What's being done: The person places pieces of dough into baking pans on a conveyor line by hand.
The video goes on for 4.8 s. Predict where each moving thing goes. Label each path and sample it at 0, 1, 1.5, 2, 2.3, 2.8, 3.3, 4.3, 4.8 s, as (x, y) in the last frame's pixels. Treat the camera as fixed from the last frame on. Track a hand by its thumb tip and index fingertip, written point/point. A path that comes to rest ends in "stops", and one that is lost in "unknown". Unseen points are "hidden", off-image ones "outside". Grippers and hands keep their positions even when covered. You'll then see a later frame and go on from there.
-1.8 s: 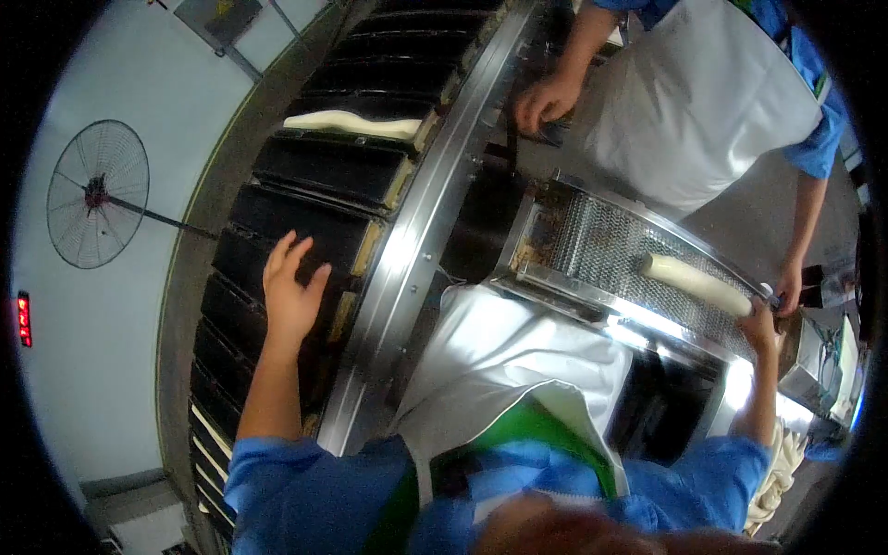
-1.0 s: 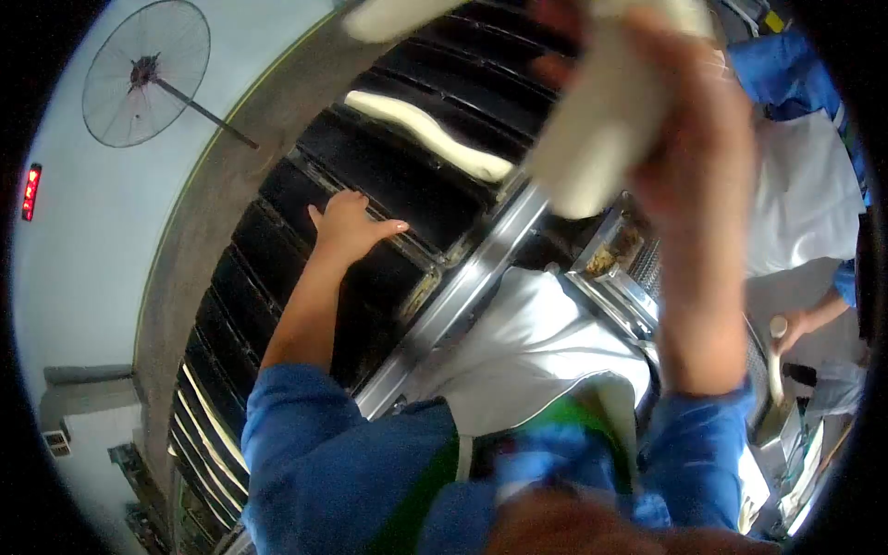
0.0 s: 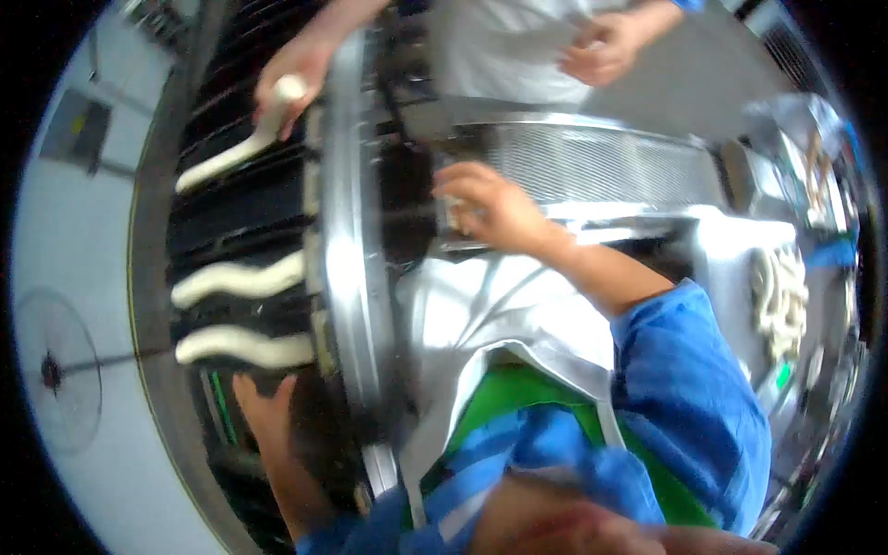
long white dough log: hidden hidden hidden hidden hidden hidden (772, 176) (772, 176) (686, 175)
left hand: (290, 380)/(244, 372) (268, 360)/(235, 363) (270, 365)/(243, 367) (277, 374)/(249, 379) (286, 382)/(251, 384) (293, 392)/(253, 394) (306, 406)/(248, 405) (306, 402)/(250, 397) (328, 435)/(265, 435)
right hand: (461, 217)/(444, 197) (654, 215)/(662, 198) (653, 231)/(658, 208) (650, 235)/(659, 209) stops

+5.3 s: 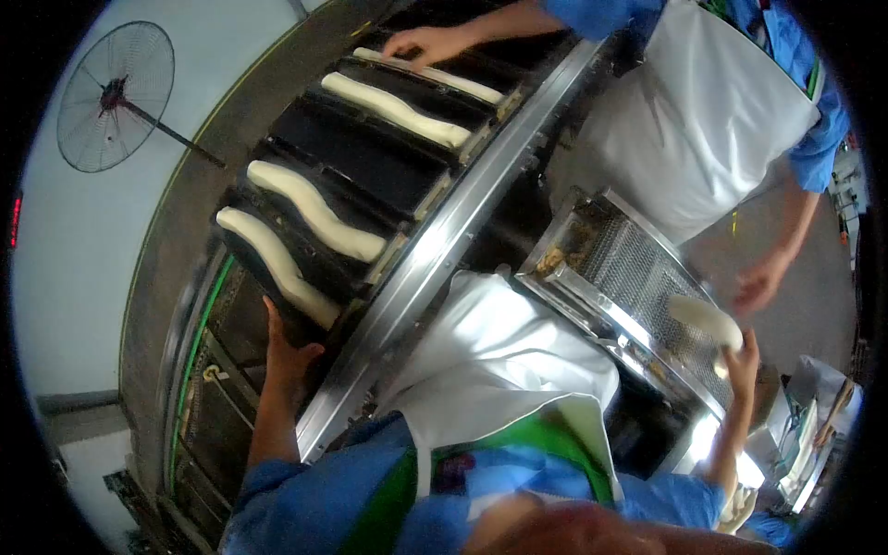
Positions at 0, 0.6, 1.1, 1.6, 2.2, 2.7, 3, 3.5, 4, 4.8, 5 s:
long white dough log: (713, 323) (333, 67) (301, 123) (293, 135) (296, 151) (307, 152) (311, 144) (312, 150) (301, 187) stops
right hand: (723, 346)/(731, 334) (346, 83)/(370, 44) (363, 179)/(373, 148) (399, 183)/(388, 164) (362, 178)/(356, 159) (378, 189)/(373, 172) (325, 164)/(317, 146) (357, 179)/(343, 161) (676, 292)/(681, 278) (683, 349)/(693, 334) (685, 357)/(696, 342)

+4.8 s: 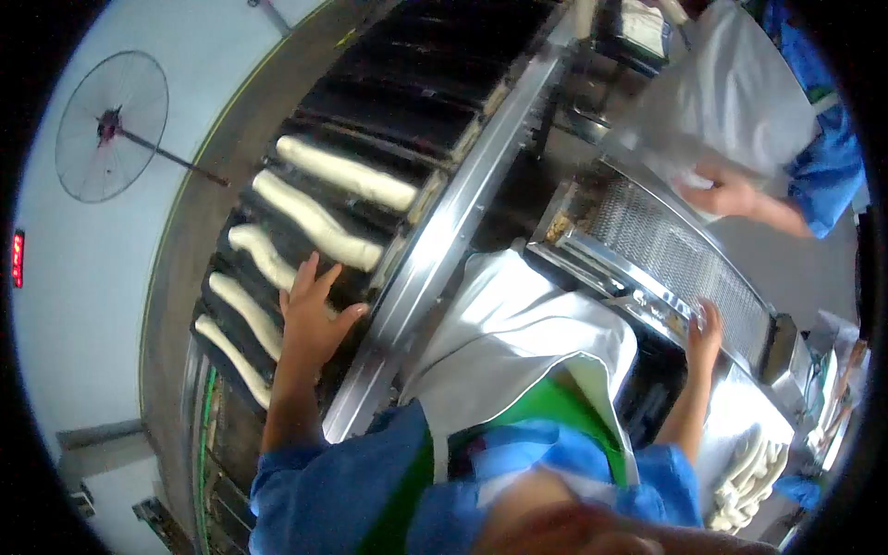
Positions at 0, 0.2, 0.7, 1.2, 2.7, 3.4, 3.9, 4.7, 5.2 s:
long white dough log: hidden hidden hidden hidden hidden (777, 373) (777, 373) (777, 373) (751, 328)
left hand: (361, 309)/(338, 269) (373, 300)/(351, 259) (391, 311)/(372, 270) (415, 341)/(401, 299) (401, 329)/(371, 284) (469, 338)/(459, 287) (469, 334)/(464, 288) (471, 326)/(472, 286) (453, 335)/(451, 296)
right hand: (696, 318)/(703, 301) (699, 325)/(707, 308) (699, 342)/(710, 331) (699, 364)/(708, 354) (698, 359)/(710, 342) (693, 392)/(707, 379) (689, 397)/(703, 387) (723, 356)/(737, 342) (733, 323)/(740, 308)

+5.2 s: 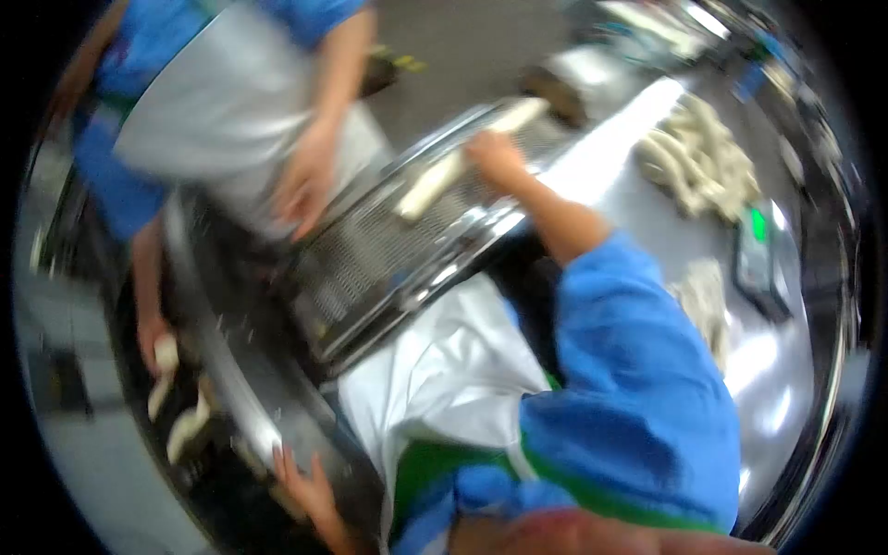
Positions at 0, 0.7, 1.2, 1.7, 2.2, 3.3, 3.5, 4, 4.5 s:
long white dough log: (465, 158) (397, 214) (147, 379) (171, 425) (184, 420) (211, 451) stops
left hand: (313, 459)/(284, 444) (265, 539)/(248, 539) (240, 487)/(236, 489) (271, 500)/(255, 508) (279, 511)/(261, 518) (295, 535)/(277, 538) (303, 546)/(290, 548) (298, 548)/(292, 549) outside
right hand: (482, 165)/(470, 151) (465, 179)/(452, 163) (163, 323)/(175, 310) (156, 380)/(141, 360) (214, 391)/(203, 392) (408, 241)/(397, 218) (451, 211)/(441, 186) (513, 140)/(501, 120) (507, 129)/(501, 116)

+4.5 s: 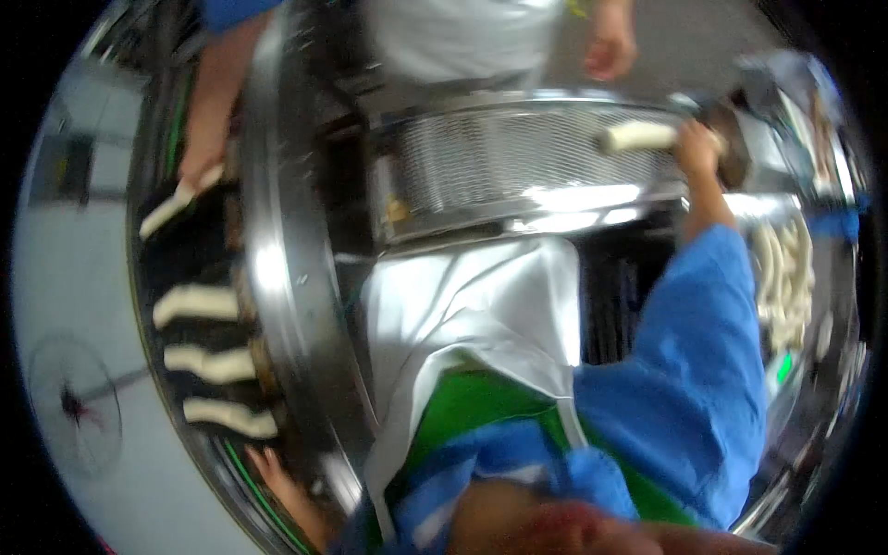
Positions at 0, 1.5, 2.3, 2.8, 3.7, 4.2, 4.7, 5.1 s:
long white dough log: (659, 136) (137, 282) (190, 336) (242, 382) hidden hidden hidden hidden
left hand: (267, 453)/(251, 446) (278, 468)/(250, 461) (177, 353)/(161, 333) (188, 397)/(175, 376) (294, 305)/(259, 267) (324, 286)/(293, 255) (315, 289)/(290, 261) (319, 285)/(289, 254)
right hand: (680, 142)/(682, 127) (188, 283)/(172, 255) (231, 342)/(224, 334) (328, 296)/(302, 294) (713, 318)/(730, 311) (713, 334)/(727, 333) stops

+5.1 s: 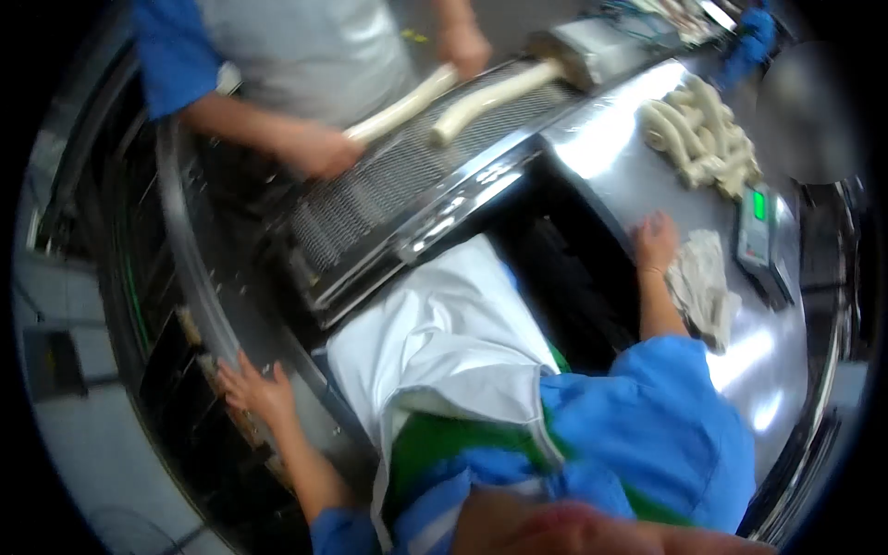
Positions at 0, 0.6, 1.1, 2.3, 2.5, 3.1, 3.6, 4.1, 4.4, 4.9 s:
long white dough log: hidden hidden (506, 87) (506, 87) (506, 87) (469, 108) (422, 142) (376, 191) (334, 220) (135, 293)
left hand: (271, 368)/(235, 350) (254, 452)/(225, 449) (255, 472)/(231, 473) (280, 436)/(250, 427) (284, 435)/(252, 427) (283, 434)/(252, 426) (282, 435)/(254, 428) (279, 427)/(250, 420) (273, 436)/(244, 430) (263, 460)/(234, 451)
right hand: (647, 218)/(658, 211) (516, 142)/(511, 119) (465, 135)/(452, 106) (513, 133)/(509, 107) (512, 128)/(502, 103) (477, 121)/(467, 109) (454, 135)/(445, 120) (459, 146)/(437, 132) (434, 171)/(416, 152) (214, 200)/(233, 178)

